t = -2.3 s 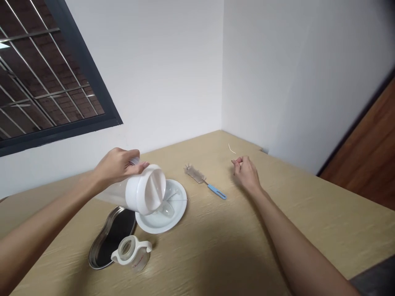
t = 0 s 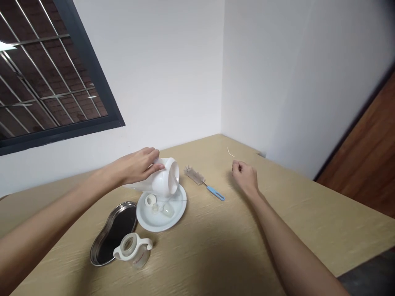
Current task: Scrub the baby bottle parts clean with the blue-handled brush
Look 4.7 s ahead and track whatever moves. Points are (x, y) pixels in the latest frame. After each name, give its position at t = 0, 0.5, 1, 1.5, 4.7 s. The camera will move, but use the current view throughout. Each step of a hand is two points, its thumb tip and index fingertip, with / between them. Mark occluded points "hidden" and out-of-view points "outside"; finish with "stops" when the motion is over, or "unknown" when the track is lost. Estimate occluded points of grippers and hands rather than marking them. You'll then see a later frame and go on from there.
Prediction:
translucent plastic pitcher with white lid: (151, 179) (118, 189) (130, 194) (142, 182) (135, 184)
left hand: (164, 163)/(153, 165) (140, 163)/(129, 167) (146, 173)/(135, 176) (165, 165)/(153, 167) (152, 165)/(140, 167)

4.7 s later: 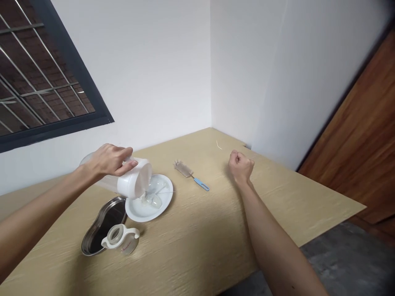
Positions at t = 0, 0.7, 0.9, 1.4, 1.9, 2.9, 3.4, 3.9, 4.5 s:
translucent plastic pitcher with white lid: (118, 179) (136, 177) (131, 173) (113, 181) (135, 176) (137, 178) (123, 175) (126, 181) (127, 175)
left hand: (135, 160)/(124, 163) (147, 157)/(137, 161) (144, 154)/(136, 158) (131, 161)/(121, 164) (152, 155)/(142, 159) (159, 159)/(147, 158) (139, 155)/(132, 157) (141, 160)/(134, 162) (145, 157)/(133, 160)
right hand: (229, 153)/(235, 149) (229, 151)/(234, 149) (232, 151)/(234, 162) (230, 152)/(233, 163) (228, 150)/(233, 162) stops

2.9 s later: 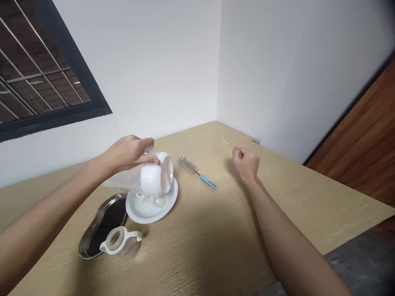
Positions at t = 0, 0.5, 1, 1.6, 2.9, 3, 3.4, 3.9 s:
translucent plastic pitcher with white lid: (137, 177) (122, 173) (125, 179) (126, 172) (132, 177) (132, 173) (118, 187) (118, 174)
left hand: (162, 155)/(148, 154) (139, 150)/(132, 153) (142, 155)/(134, 158) (146, 152)/(132, 155) (155, 152)/(145, 157) (153, 151)/(142, 155) (146, 158)/(136, 165) (140, 151)/(131, 155)
right hand: (234, 147)/(237, 157) (234, 148)/(237, 158) (236, 148)/(240, 159) (236, 148)/(239, 159) (230, 147)/(236, 145) (230, 147)/(236, 144) (233, 148)/(234, 157) (228, 149)/(234, 145)

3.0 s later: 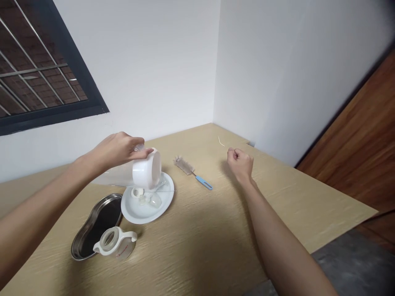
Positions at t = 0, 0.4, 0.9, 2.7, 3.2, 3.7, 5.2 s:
translucent plastic pitcher with white lid: (128, 173) (114, 187) (115, 174) (24, 217) (37, 211) (41, 207) (41, 207)
left hand: (150, 151)/(139, 155) (143, 158)/(132, 165) (137, 151)/(127, 154) outside outside outside unknown
right hand: (226, 149)/(231, 146) (228, 150)/(229, 159) (224, 151)/(230, 147) (221, 158)/(227, 166) (221, 158)/(227, 166) (221, 159)/(227, 166) (201, 157)/(209, 159)

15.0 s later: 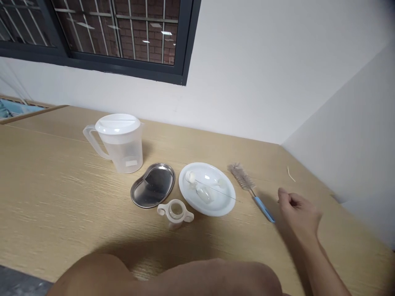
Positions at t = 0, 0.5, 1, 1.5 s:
right hand: (282, 191)/(286, 206) (287, 190)/(292, 207) (290, 190)/(298, 209) (292, 189)/(300, 208)

